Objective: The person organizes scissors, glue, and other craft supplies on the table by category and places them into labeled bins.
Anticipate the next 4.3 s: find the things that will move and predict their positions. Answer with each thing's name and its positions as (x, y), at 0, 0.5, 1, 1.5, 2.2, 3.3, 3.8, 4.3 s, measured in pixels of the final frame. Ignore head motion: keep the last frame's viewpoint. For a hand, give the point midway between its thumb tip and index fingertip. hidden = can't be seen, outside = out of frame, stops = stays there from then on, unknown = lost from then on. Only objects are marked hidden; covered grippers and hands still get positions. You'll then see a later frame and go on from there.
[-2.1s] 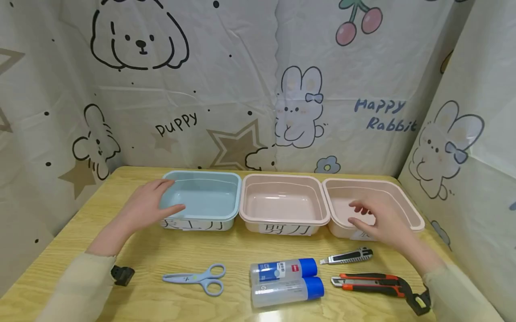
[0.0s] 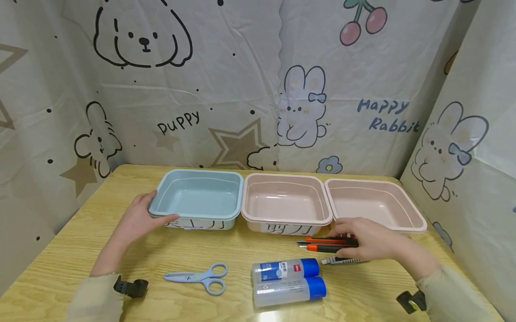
red and black utility knife: (335, 244) (285, 221) (252, 207) (225, 204) (201, 201) (209, 213) stops
right hand: (328, 246) (283, 222) (254, 208) (228, 204) (205, 202) (221, 200) (268, 209) (303, 228)

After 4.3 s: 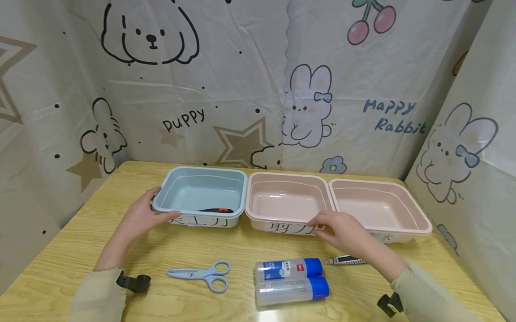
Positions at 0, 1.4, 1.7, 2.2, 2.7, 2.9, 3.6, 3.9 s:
silver and black utility knife: (352, 260) (348, 257) (338, 248) (308, 232) (278, 213) (265, 209) (227, 200) (218, 201)
right hand: (307, 228) (348, 257) (337, 247) (309, 231) (283, 213) (271, 209) (231, 199) (220, 199)

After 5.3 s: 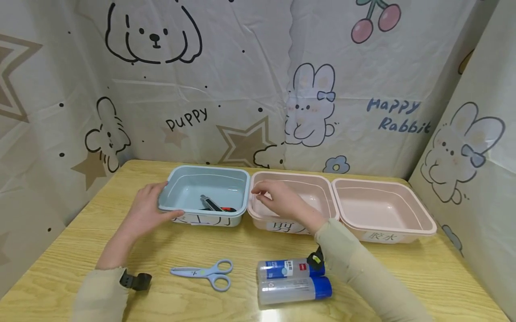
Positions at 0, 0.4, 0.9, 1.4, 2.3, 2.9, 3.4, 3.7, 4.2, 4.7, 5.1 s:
light blue scissors: (206, 274) (206, 274) (206, 274) (206, 273) (251, 231) (286, 202) (287, 209) (283, 213) stops
left hand: (177, 196) (190, 210) (205, 256) (203, 272) (247, 231) (284, 202) (287, 205) (285, 202) (283, 235) (290, 285) (292, 291)
right hand: (254, 194) (282, 197) (316, 208) (355, 215) (410, 217) (419, 220) (412, 219) stops

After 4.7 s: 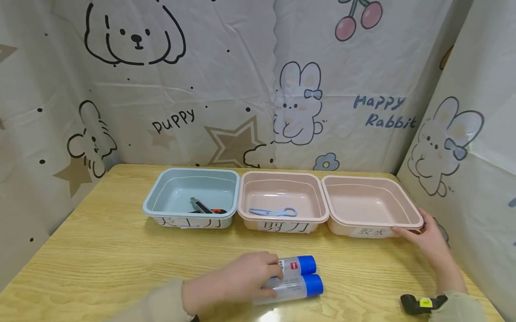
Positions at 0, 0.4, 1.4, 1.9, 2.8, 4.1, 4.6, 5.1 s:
clear glue bottle with blue cap: (286, 289) (287, 290) (332, 244) (356, 218) (370, 212) (362, 219) stops
labeled glue bottle with blue cap: (282, 267) (282, 267) (278, 248) (278, 246) (278, 246) (278, 246) (276, 243) (282, 245)
left hand: (281, 284) (283, 291) (320, 240) (342, 217) (357, 207) (299, 231) (268, 244) (270, 240)

